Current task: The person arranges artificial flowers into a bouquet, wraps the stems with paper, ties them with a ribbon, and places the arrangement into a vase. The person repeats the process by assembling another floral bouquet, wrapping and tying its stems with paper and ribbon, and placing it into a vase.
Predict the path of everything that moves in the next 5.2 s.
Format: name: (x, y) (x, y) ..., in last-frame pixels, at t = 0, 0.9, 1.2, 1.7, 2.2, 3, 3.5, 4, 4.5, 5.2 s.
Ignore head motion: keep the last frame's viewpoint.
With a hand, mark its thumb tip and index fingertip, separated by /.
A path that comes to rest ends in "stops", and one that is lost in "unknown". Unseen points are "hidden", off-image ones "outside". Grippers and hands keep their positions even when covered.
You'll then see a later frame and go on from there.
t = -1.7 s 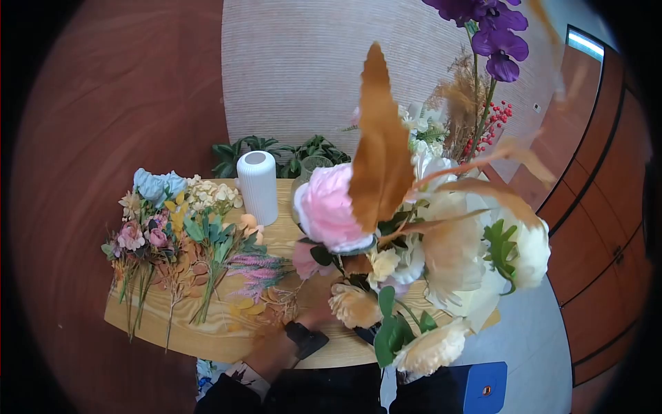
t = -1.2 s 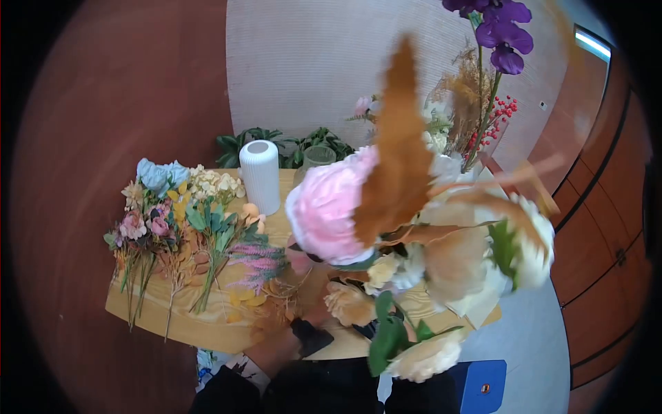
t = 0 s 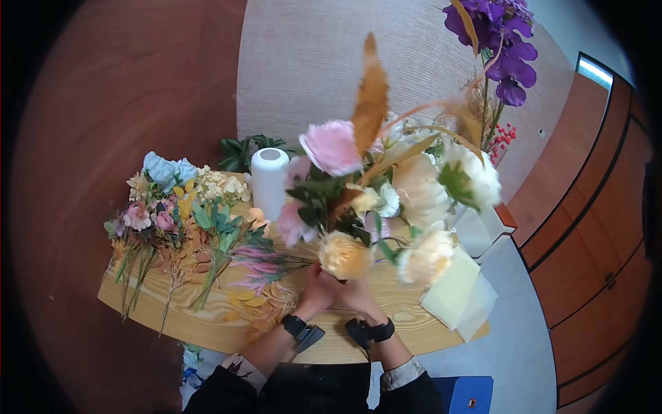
pink and cream flower bouquet with paper-wrapped stems: (378, 202) (420, 243) (420, 230) (411, 244) (421, 245) (416, 247) (408, 246) (407, 264) (402, 254) (406, 297)
left hand: (338, 277)/(333, 263) (370, 311)/(374, 304) (361, 308)/(369, 301) (361, 309)/(360, 295) (348, 277)/(341, 250) (376, 316)/(396, 298) (389, 317)/(406, 299) (326, 303)/(323, 280) (356, 293)/(352, 228) (322, 279)/(325, 261)
right hand: (325, 275)/(325, 267) (344, 289)/(348, 282) (348, 301)/(362, 299) (336, 300)/(344, 302) (336, 301)/(348, 302) (353, 321)/(357, 313) (319, 252)/(321, 245) (360, 286)/(356, 277) (367, 275)/(357, 267) (346, 291)/(341, 284)

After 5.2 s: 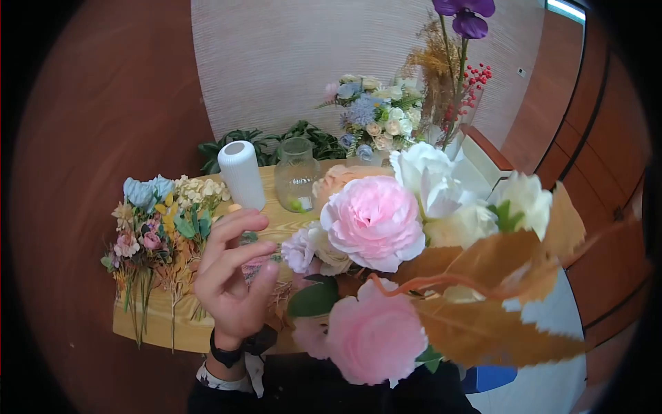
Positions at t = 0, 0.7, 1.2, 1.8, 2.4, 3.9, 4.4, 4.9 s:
pink and cream flower bouquet with paper-wrapped stems: (403, 264) (389, 285) (430, 233) (403, 235) (447, 239) (469, 217) (450, 195) (483, 193)
left hand: (279, 269)/(274, 249) (326, 283)/(324, 265) (345, 286)/(346, 277) (341, 337)/(347, 334) (369, 334)/(372, 332) (402, 322)/(403, 306) (398, 320)/(405, 296) (405, 343)/(394, 335)
right hand: (339, 269)/(334, 263) (343, 295)/(340, 288) (353, 293)/(351, 284) (339, 333)/(330, 331) (366, 312)/(383, 313) (378, 296)/(399, 300) (396, 280)/(395, 286) (420, 307)/(400, 301)

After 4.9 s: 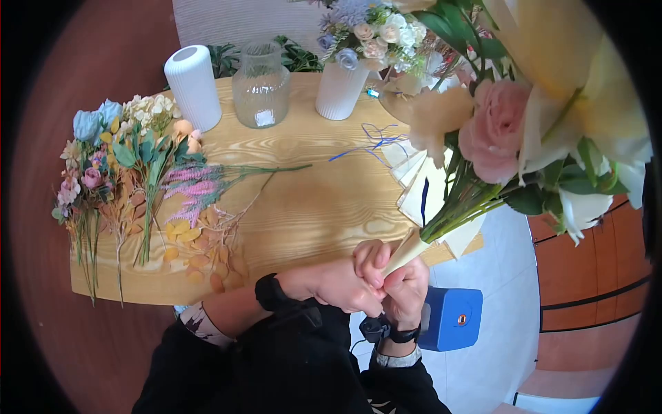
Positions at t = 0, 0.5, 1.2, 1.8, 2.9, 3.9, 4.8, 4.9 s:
pink and cream flower bouquet with paper-wrapped stems: (507, 140) (551, 195) (489, 198) (403, 123) (304, 84) (383, 87) (362, 91) (374, 98)
thin blue ribbon: (360, 150) (360, 150) (351, 188) (337, 244) (344, 254) (329, 233) (360, 248) (359, 253)
left hand: (374, 312)/(361, 301) (377, 198)/(379, 196) (366, 169)/(369, 160) (340, 258)/(350, 245) (352, 214)/(342, 229) (270, 246)/(274, 244) (327, 279)/(346, 263) (316, 244)/(330, 218)
right hand: (404, 280)/(375, 263) (457, 271)/(443, 262) (443, 278)/(419, 263) (378, 255)/(342, 223) (318, 251)/(320, 214) (358, 248)/(339, 222) (351, 248)/(341, 221) (353, 253)/(334, 226)

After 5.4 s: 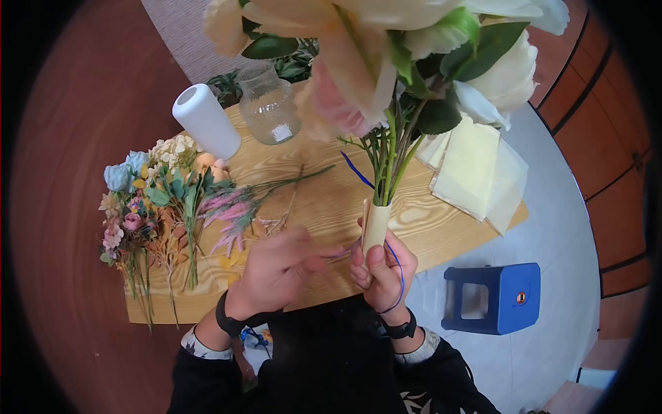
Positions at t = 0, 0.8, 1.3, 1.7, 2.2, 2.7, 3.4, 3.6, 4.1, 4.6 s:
pink and cream flower bouquet with paper-wrapped stems: (388, 88) (376, 94) (379, 93) (319, 101) (319, 106) (365, 106) (291, 125) (298, 132) (287, 122) (267, 150)
thin blue ribbon: (388, 246) (387, 241) (388, 239) (388, 258) (393, 276) (378, 264) (347, 306) (354, 294) (369, 270) (352, 282)
left hand: (331, 272)/(334, 255) (313, 232)/(330, 241) (310, 277)/(305, 274) (291, 268)/(284, 264) (359, 279)/(380, 258) (329, 262)/(331, 257) (354, 295)/(357, 285) (373, 291)/(374, 285) (291, 271)/(294, 251) (362, 258)/(377, 256)
right hand: (381, 247)/(360, 224) (377, 248)/(358, 225) (379, 250)/(363, 227) (368, 252)/(357, 236) (359, 257)/(361, 233) (369, 260)/(348, 251) (357, 258)/(360, 240) (361, 274)/(381, 244) (350, 273)/(338, 275) (341, 284)/(326, 292)

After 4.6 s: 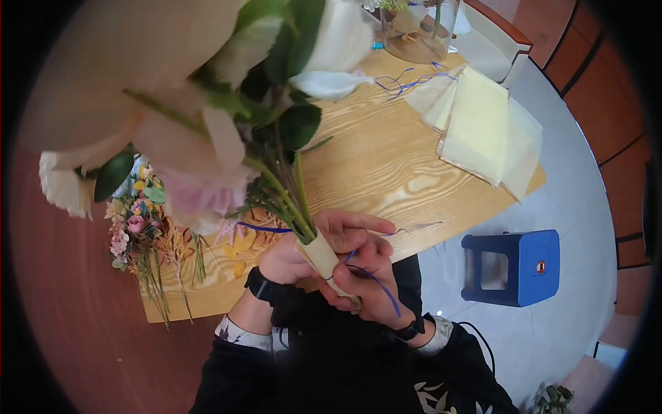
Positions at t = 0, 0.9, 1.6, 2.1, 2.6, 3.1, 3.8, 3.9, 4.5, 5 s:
pink and cream flower bouquet with paper-wrapped stems: (243, 129) (308, 110) (308, 111) (279, 110) (278, 119) (287, 123) (281, 105) (280, 114) (265, 131) (275, 126)
thin blue ribbon: (352, 265) (341, 257) (369, 257) (356, 248) (350, 243) (359, 249) (360, 248) (353, 254) (338, 270) (339, 266)
left hand: (360, 237)/(380, 233) (286, 256)/(281, 245) (367, 292)/(376, 276) (331, 254)/(332, 251) (340, 266)/(327, 274) (354, 271)/(337, 280) (293, 265)/(307, 263) (306, 228)/(323, 224) (350, 242)/(371, 246) (312, 201)/(332, 207)
right hand: (339, 268)/(324, 278) (350, 253)/(336, 253) (354, 235)/(349, 231) (356, 244)/(346, 248) (344, 248)/(347, 235) (351, 242)/(352, 236) (353, 250)/(347, 266) (354, 254)/(341, 268) (340, 269)/(319, 279) (342, 259)/(324, 269)

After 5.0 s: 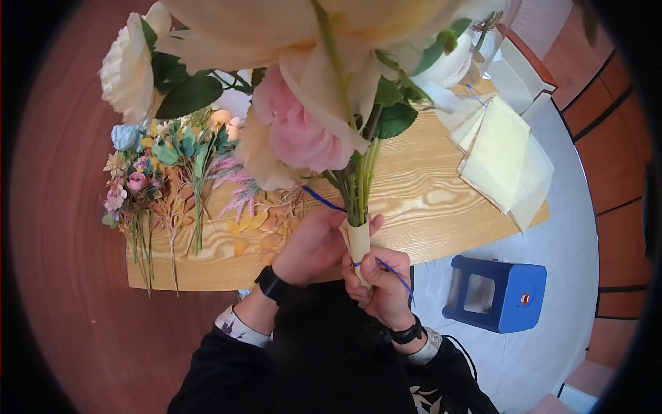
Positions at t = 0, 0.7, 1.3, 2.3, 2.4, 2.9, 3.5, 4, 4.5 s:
pink and cream flower bouquet with paper-wrapped stems: (326, 109) (350, 98) (350, 102) (324, 107) (345, 99) (344, 107) (396, 103) (370, 117) (313, 160)
thin blue ribbon: (360, 263) (371, 246) (367, 247) (429, 240) (398, 240) (366, 260) (369, 248) (366, 258) (357, 262)
left hand: (343, 193)/(361, 203) (354, 244)/(351, 246) (361, 252)/(345, 259) (420, 273)/(417, 268) (411, 294)/(408, 289) (360, 225)/(378, 239) (355, 244)/(361, 242) (358, 271)/(359, 262) (340, 263)/(344, 257)
right hand: (368, 256)/(345, 263) (381, 243)/(361, 245) (375, 242)/(357, 250) (375, 241)/(364, 254) (381, 241)/(368, 253) (375, 254)/(354, 260) (380, 247)/(364, 251) (372, 257)/(358, 271) (355, 267)/(352, 265)

